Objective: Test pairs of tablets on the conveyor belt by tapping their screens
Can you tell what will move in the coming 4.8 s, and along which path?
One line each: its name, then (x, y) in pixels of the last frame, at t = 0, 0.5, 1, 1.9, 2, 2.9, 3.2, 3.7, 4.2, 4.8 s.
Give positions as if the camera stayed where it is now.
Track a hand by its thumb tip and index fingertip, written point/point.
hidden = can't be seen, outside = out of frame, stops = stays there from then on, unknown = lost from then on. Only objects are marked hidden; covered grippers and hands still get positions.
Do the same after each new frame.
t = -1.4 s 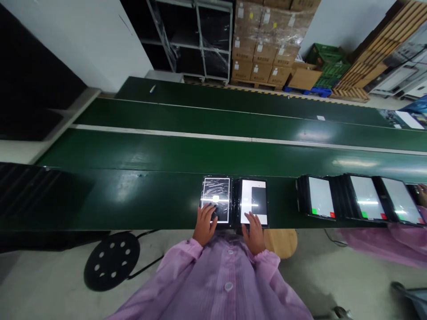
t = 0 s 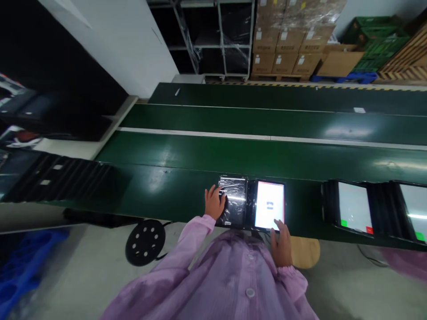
left hand: (223, 195)/(223, 187) (269, 213)/(275, 204) (273, 210)/(280, 203) (259, 218)/(266, 208) (256, 217)/(262, 206) (215, 207)/(215, 203) (214, 207)/(215, 203) (214, 207)/(215, 204) (214, 207)/(214, 204) (242, 228)/(246, 215)
right hand: (272, 230)/(273, 220) (283, 222)/(284, 212) (279, 210)/(280, 201) (277, 211)/(278, 202) (277, 210)/(277, 200) (271, 216)/(274, 207) (268, 218)/(271, 209) (259, 203)/(261, 193) (285, 214)/(291, 211) (285, 218)/(285, 214)

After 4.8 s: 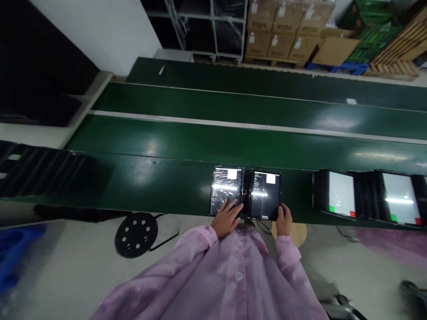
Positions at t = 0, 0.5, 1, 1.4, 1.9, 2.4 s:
left hand: (239, 218)/(244, 205) (210, 202)/(209, 193) (216, 173)/(214, 172) (213, 177)/(214, 177) (213, 183)/(213, 184) (215, 180)/(214, 184)
right hand: (281, 207)/(281, 203) (282, 207)/(281, 204) (275, 205)/(283, 199) (264, 194)/(265, 186) (261, 192)/(262, 184) (260, 196)/(262, 187)

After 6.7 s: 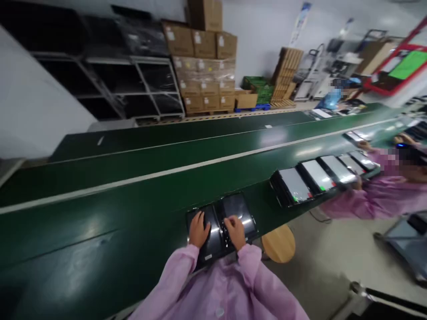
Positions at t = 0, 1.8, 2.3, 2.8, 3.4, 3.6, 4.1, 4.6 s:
black tablet with road wallpaper: (239, 218) (231, 211) (236, 217) (235, 216) stops
right hand: (218, 223)/(218, 228) (242, 220)/(244, 214) (241, 225)/(249, 214) (237, 220)/(247, 212) (246, 232)/(249, 219) (246, 230)/(249, 219) (241, 223)/(248, 221) (241, 222)/(247, 221)

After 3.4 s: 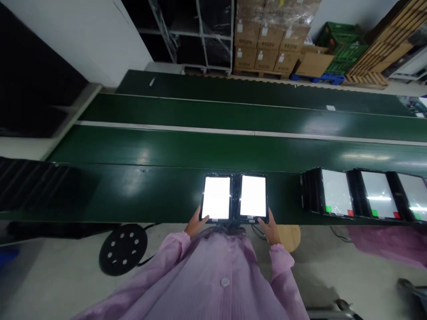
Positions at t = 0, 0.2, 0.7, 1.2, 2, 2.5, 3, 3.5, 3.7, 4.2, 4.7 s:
left hand: (207, 213)/(203, 203) (207, 217)/(202, 205) (206, 213)/(200, 207) (205, 207)/(202, 209) (204, 208)/(201, 206) (215, 215)/(214, 219) (224, 217)/(222, 222) (223, 217)/(223, 221) (222, 216)/(223, 221) (220, 216)/(221, 221) (216, 217)/(218, 219)
right hand: (259, 217)/(267, 207) (260, 216)/(267, 207) (258, 206)/(264, 208) (258, 205)/(263, 207) (263, 208)/(264, 209) (249, 207)/(250, 212) (253, 208)/(253, 212) (254, 210)/(253, 214) (255, 210)/(254, 214) (256, 209)/(255, 213) (258, 209)/(256, 210)

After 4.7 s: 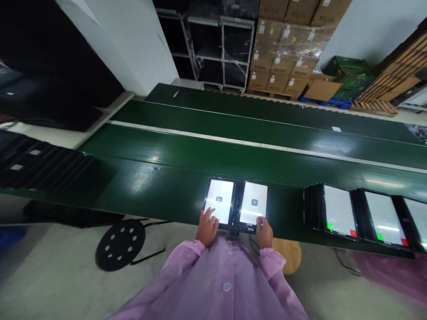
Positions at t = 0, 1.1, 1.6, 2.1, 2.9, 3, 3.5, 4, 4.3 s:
left hand: (217, 220)/(218, 223) (215, 221)/(204, 208) (212, 220)/(204, 207) (211, 221)/(204, 209) (215, 217)/(213, 204) (219, 213)/(219, 201) (223, 207)/(228, 197) (208, 211)/(212, 201) (208, 212)/(211, 201)
right hand: (259, 219)/(256, 220) (256, 208)/(261, 200) (248, 215)/(250, 206) (255, 208)/(260, 200) (249, 210)/(255, 201) (243, 211)/(247, 202) (229, 206)/(227, 197) (222, 212)/(220, 202) (221, 210)/(219, 201)

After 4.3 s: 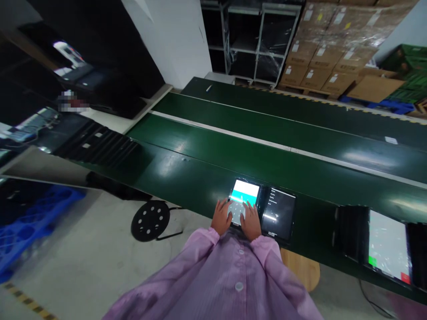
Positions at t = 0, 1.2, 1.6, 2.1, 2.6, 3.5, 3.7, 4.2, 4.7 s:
left hand: (230, 212)/(234, 202) (228, 206)/(228, 203) (228, 205)/(228, 203) (229, 205)/(229, 204) (229, 205)/(229, 204) (232, 201)/(230, 204) (234, 201)/(230, 204) (230, 203)/(230, 204) (232, 196)/(234, 201)
right hand: (243, 213)/(242, 203) (269, 210)/(271, 202) (253, 218)/(251, 209) (252, 220)/(252, 209) (252, 220)/(252, 210) (252, 220)/(253, 209) (252, 215)/(254, 205) (249, 209)/(251, 199) (269, 210)/(271, 201)

